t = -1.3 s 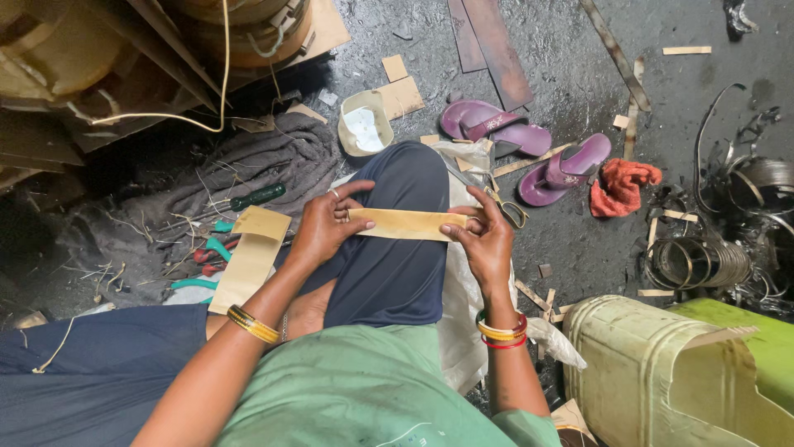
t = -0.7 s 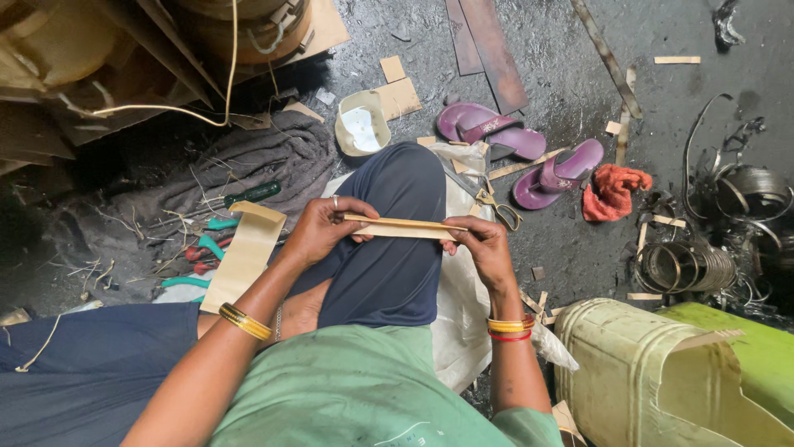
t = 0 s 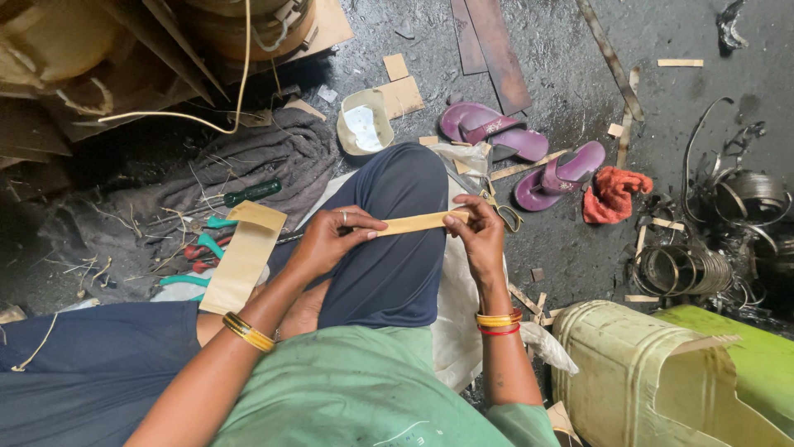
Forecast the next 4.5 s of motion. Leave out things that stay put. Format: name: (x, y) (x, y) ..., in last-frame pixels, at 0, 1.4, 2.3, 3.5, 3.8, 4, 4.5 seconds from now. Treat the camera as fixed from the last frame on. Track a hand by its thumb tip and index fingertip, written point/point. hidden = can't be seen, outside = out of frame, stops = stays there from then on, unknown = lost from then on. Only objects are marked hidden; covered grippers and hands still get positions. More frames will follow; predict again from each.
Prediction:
narrow tan paper strip: (416, 223) (253, 269) (301, 243) (376, 161) (365, 135) (338, 131) (321, 121)
left hand: (374, 234)/(383, 226) (212, 317)/(223, 304) (277, 198)/(282, 182) (312, 88)/(313, 89) (297, 81)/(294, 81) (304, 88)/(293, 99) (289, 66)/(273, 79)
right hand: (448, 219)/(455, 202) (371, 156)/(379, 125) (336, 229)/(328, 190) (373, 116)/(363, 119) (355, 94)/(344, 98) (321, 85)/(308, 82) (300, 78)/(289, 77)

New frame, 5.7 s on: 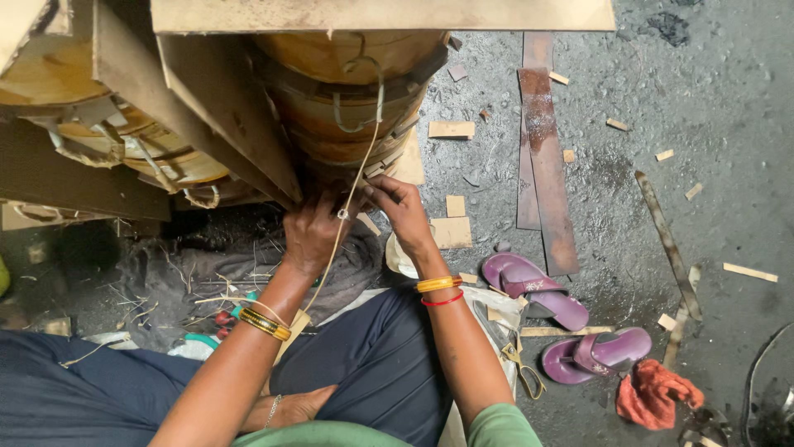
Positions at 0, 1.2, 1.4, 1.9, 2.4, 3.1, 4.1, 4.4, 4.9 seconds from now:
narrow tan paper strip: (366, 219) (376, 196) (351, 167) (328, 172) (352, 183) (361, 185) (356, 195) (373, 232) (362, 218)
left hand: (349, 201)/(353, 189) (351, 191)/(347, 191) (355, 192)/(348, 193) (354, 195)/(342, 192) (352, 202)/(345, 199) (360, 209)/(345, 199) (357, 206)/(347, 206) (372, 210)/(366, 214) (348, 199)/(353, 195)
right hand: (370, 188)/(361, 193) (366, 190)/(362, 186) (375, 197)/(353, 185) (373, 204)/(348, 190) (364, 197)/(344, 185) (377, 193)/(358, 190) (371, 188)/(354, 184) (378, 194)/(361, 186) (384, 201)/(371, 184)

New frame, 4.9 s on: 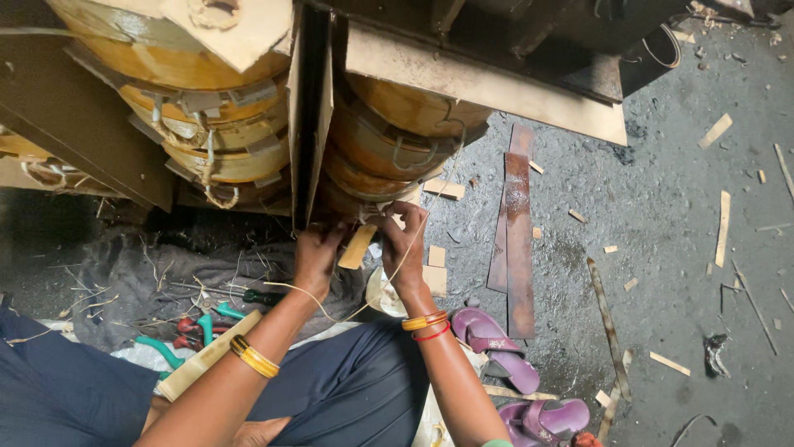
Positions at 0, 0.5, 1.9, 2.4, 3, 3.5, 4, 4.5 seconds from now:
narrow tan paper strip: (359, 245) (350, 199) (356, 256) (354, 247) (347, 253) (344, 252) (351, 221) (351, 231)
left hand: (346, 224)/(350, 222) (353, 215)/(351, 214) (362, 235)/(352, 237) (356, 217)/(354, 210) (343, 228)/(347, 212) (343, 215)/(346, 217) (330, 220)/(336, 231) (329, 228)/(333, 233)
right hand: (384, 232)/(376, 214) (364, 215)/(380, 209) (372, 237)/(365, 215) (374, 223)/(379, 216) (352, 223)/(358, 214) (358, 223)/(358, 217) (366, 221)/(363, 209) (365, 220)/(364, 214)

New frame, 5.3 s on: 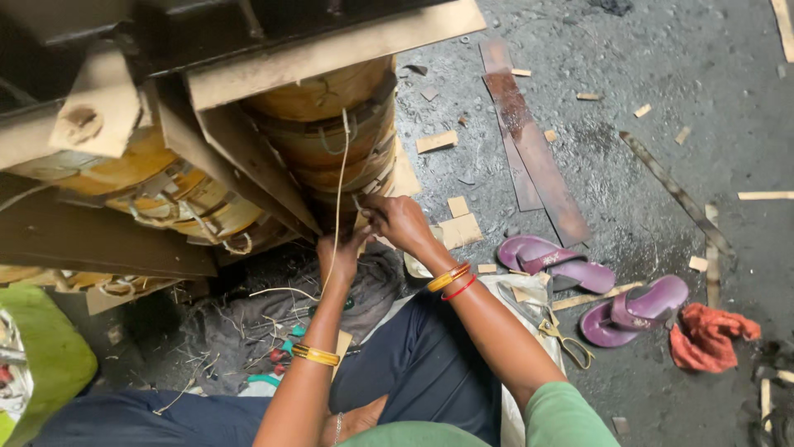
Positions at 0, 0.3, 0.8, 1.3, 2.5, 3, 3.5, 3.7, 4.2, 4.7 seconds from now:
narrow tan paper strip: (362, 226) (365, 233) (361, 230) (368, 207) (363, 210) (360, 204) (364, 215) (363, 212) (366, 215) (375, 233)
left hand: (367, 228)/(366, 233) (368, 229)/(368, 229) (357, 221)/(358, 217) (359, 211)/(352, 206) (350, 216)/(347, 220) (353, 220)/(344, 207) (358, 212)/(337, 199) (359, 210)/(346, 202) (362, 209)/(360, 208) (361, 209)/(353, 205)
right hand: (371, 211)/(365, 201) (375, 213)/(369, 203) (377, 226)/(370, 211) (373, 212)/(378, 204) (385, 220)/(368, 197) (367, 215)/(368, 202) (368, 230)/(373, 211) (373, 231)/(369, 200) (368, 224)/(357, 214) (412, 271)/(427, 246)

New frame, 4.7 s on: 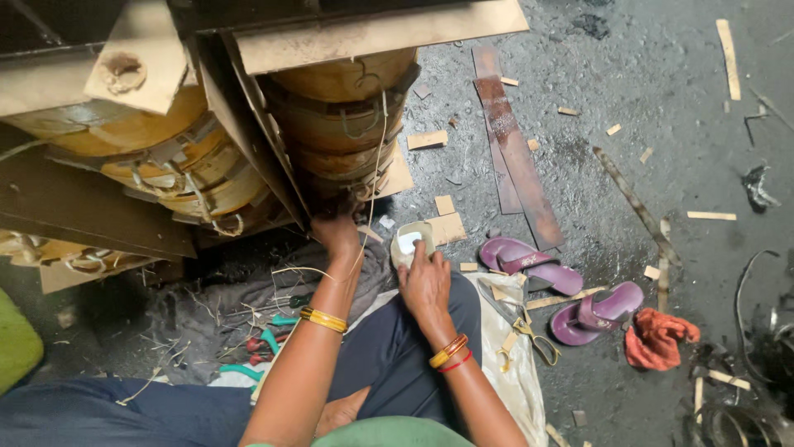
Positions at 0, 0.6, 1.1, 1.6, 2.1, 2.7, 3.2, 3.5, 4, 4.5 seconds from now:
narrow tan paper strip: (367, 228) (360, 229) (343, 216) (351, 216) (358, 203) (362, 211) (357, 208) (354, 202) (361, 209) (361, 200)
right hand: (404, 266)/(419, 242) (402, 264)/(414, 244) (351, 221)/(349, 207) (342, 207)/(341, 195) (360, 195)/(357, 184) (375, 244)/(357, 218) (371, 225)/(358, 201) (367, 207)/(352, 185) (364, 196)/(362, 192) (366, 191)/(365, 176)

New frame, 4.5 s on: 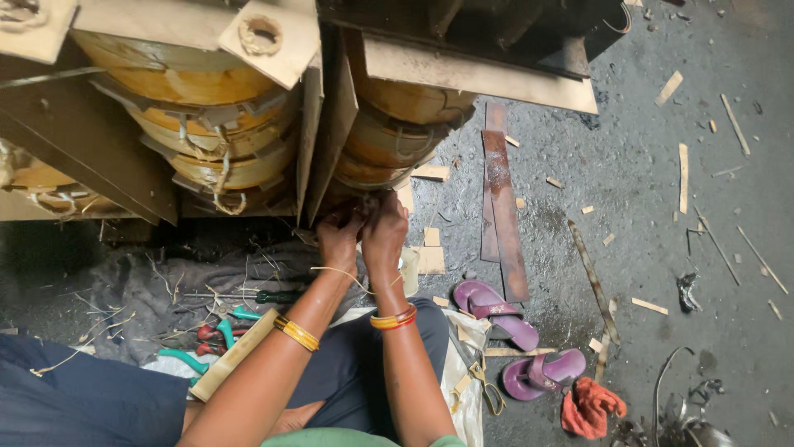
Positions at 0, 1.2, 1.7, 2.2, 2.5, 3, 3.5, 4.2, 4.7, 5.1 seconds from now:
narrow tan paper strip: (365, 211) (369, 202) (374, 246) (377, 251) (385, 253) (377, 249) hidden hidden hidden hidden
wide tan paper strip: (233, 354) (233, 354) (233, 354) (233, 354) (233, 354) (233, 354) (258, 346) (304, 367) (326, 358) (347, 339)
left hand: (363, 210)/(362, 201) (364, 217)/(363, 199) (368, 206)/(372, 209) (375, 209)/(378, 217) (385, 209)/(387, 213) (370, 205)/(370, 210) (285, 279)/(288, 271) (286, 338)/(298, 324) (309, 353)/(311, 341) (315, 332)/(320, 320)
right hand: (374, 204)/(378, 190) (377, 216)/(376, 196) (381, 273)/(386, 260) (373, 268)/(375, 258) (370, 273)/(375, 260) (372, 268)/(373, 259) (269, 339)/(291, 288) (324, 314)/(309, 316) (371, 336)/(354, 349) (404, 339)/(400, 330)

